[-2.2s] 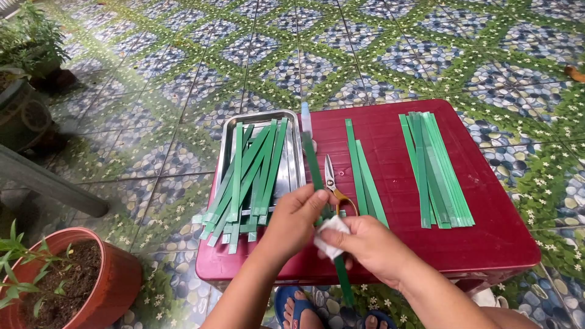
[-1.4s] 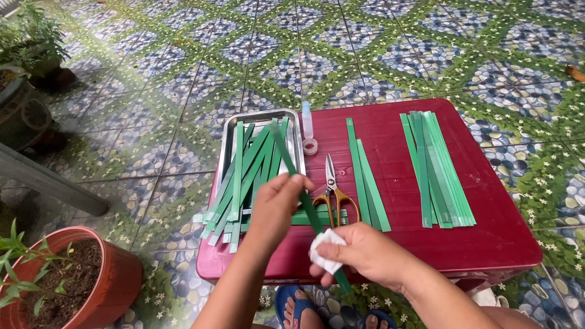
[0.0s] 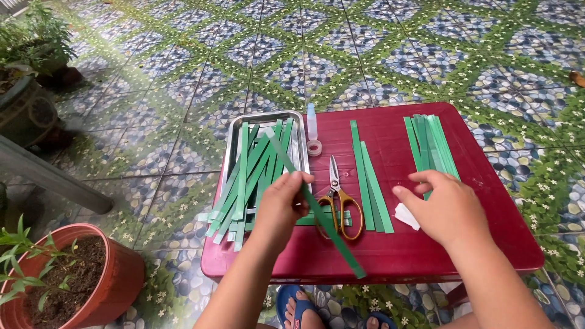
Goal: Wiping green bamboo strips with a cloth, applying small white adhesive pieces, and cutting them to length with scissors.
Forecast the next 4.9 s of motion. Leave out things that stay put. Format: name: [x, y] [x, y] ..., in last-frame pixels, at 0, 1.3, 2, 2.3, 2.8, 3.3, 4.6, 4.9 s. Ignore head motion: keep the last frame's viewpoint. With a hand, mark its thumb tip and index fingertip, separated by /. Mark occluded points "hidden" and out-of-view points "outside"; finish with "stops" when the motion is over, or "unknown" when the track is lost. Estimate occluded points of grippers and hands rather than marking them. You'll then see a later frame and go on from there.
green bamboo strip: [314, 204] [374, 184] [401, 179] [400, 179] [401, 178] [403, 179] [403, 212] [397, 207]
left hand: [298, 175]/[312, 180] [317, 184]/[313, 179] [309, 181]/[317, 174] [307, 178]/[317, 173] [309, 178]/[316, 178] [318, 190]/[319, 174] [351, 207]/[347, 207] [342, 202]/[338, 197]
right hand: [393, 192]/[410, 181] [387, 190]/[376, 178] [391, 180]/[377, 173] [393, 180]/[380, 172] [395, 177]/[380, 172] [383, 185]/[372, 175] [359, 204]/[361, 202] [356, 206]/[356, 201]

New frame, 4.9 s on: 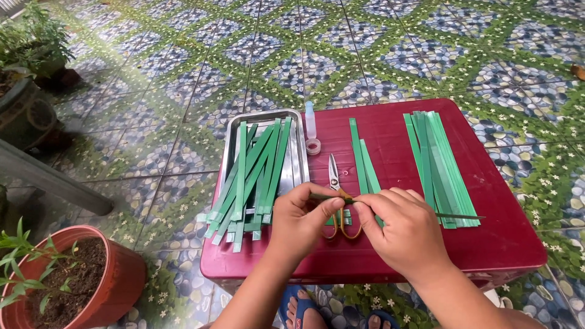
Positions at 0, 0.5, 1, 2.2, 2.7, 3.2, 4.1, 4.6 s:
green bamboo strip: [398, 207] [395, 206] [382, 210] [360, 205] [357, 203] [348, 200] [324, 184] [349, 189]
left hand: [342, 202]/[338, 197] [348, 202]/[346, 199] [340, 198]/[339, 197] [345, 200]/[343, 196] [351, 200]/[351, 204] [352, 201]/[352, 199] [315, 185]/[305, 177] [324, 190]/[314, 175]
right hand: [357, 206]/[356, 201] [357, 204]/[356, 201] [355, 206]/[356, 202] [353, 206]/[356, 202] [359, 203]/[363, 205] [359, 204]/[362, 206] [360, 205]/[350, 199] [377, 190]/[370, 182]

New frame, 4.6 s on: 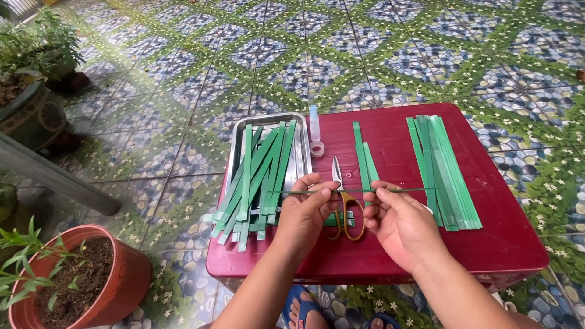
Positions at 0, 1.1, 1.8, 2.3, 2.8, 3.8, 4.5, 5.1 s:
green bamboo strip: [353, 191] [352, 190] [357, 189] [357, 190] [357, 191] [366, 190] [318, 187] [314, 194]
left hand: [328, 192]/[319, 177] [320, 188]/[313, 176] [317, 184]/[317, 175] [317, 185]/[316, 172] [318, 186]/[317, 171] [325, 190]/[319, 172] [325, 186]/[322, 179] [352, 201]/[352, 202]
right hand: [380, 192]/[374, 185] [374, 194]/[368, 185] [380, 192]/[370, 183] [375, 194]/[368, 182] [373, 196]/[367, 182] [378, 191]/[371, 184] [371, 201]/[373, 204] [364, 211]/[360, 223]

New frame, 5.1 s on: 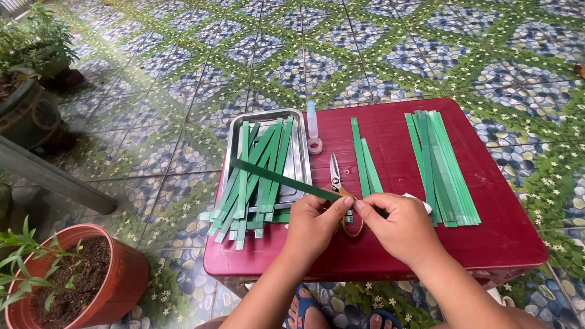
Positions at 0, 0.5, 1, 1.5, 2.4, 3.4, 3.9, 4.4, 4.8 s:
green bamboo strip: [313, 190] [312, 187] [308, 184] [325, 184] [343, 186] [345, 185] [314, 184] [439, 164] hidden
left hand: [351, 197]/[351, 198] [352, 199]/[352, 201] [345, 194]/[345, 191] [320, 181]/[312, 180] [323, 185]/[317, 176] [324, 184]/[321, 168] [320, 182]/[323, 173] [275, 184]/[263, 179] [259, 193]/[254, 186]
right hand: [363, 207]/[359, 219] [359, 205]/[358, 221] [362, 203]/[361, 209] [365, 194]/[366, 179] [383, 182]/[380, 179] [378, 188]/[368, 190] [364, 214]/[363, 205] [445, 179]/[444, 186] [436, 172]/[437, 181]

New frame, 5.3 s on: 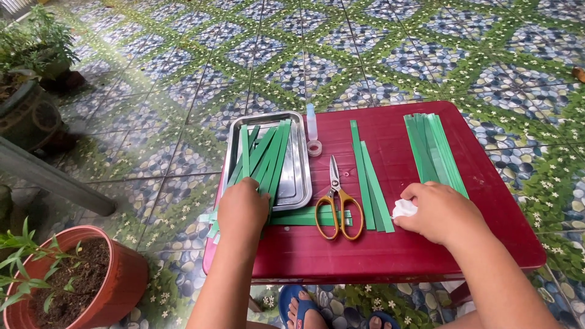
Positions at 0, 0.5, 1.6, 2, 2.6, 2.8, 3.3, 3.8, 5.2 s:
small white cloth: [405, 209] [413, 190] [364, 204] [430, 171] [428, 173] [428, 174] [367, 202] [432, 171] [394, 189]
green bamboo strip: [270, 168] [255, 169] [404, 178] [385, 184] [392, 183] [391, 184] [400, 190] [380, 183] [382, 186]
left hand: [263, 198]/[254, 189] [254, 188]/[255, 187] [352, 210]/[347, 226] [330, 203]/[314, 218] [335, 206]/[327, 222] [333, 205]/[325, 221] [347, 212]/[345, 206] [326, 198]/[315, 212] [314, 184]/[311, 187]
right hand: [397, 220]/[403, 199] [412, 192]/[408, 174] [364, 200]/[352, 192] [431, 160]/[422, 156] [422, 165]/[418, 161] [421, 164]/[414, 160] [360, 194]/[353, 191] [425, 163]/[423, 161] [386, 182]/[380, 173]

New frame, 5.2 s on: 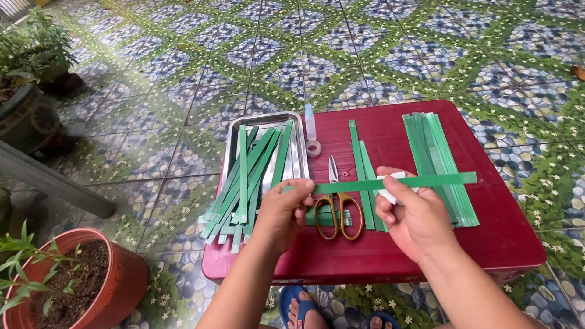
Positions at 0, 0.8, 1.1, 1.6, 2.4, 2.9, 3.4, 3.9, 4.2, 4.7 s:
small white cloth: [391, 187] [363, 206] [368, 205] [385, 195] [378, 197] [394, 192] [379, 195] [373, 200] [415, 180] [397, 193]
green bamboo strip: [380, 185] [332, 212] [354, 215] [342, 212] [400, 184] [392, 181] [411, 183] [382, 191] [369, 192] [335, 156]
left hand: [312, 184]/[310, 186] [336, 196]/[339, 214] [353, 216]/[348, 235] [342, 210]/[344, 221] [335, 209]/[337, 224] [328, 200]/[335, 214] [326, 198]/[330, 209] [337, 204]/[334, 219] [329, 203]/[326, 215] [310, 187]/[317, 199]
right hand: [385, 181]/[378, 172] [366, 201]/[350, 196] [365, 193]/[357, 194] [379, 176]/[381, 187] [371, 185]/[373, 191] [384, 178]/[383, 181] [371, 190]/[369, 190] [362, 191]/[362, 194] [404, 169]/[400, 169] [384, 199]/[379, 187]

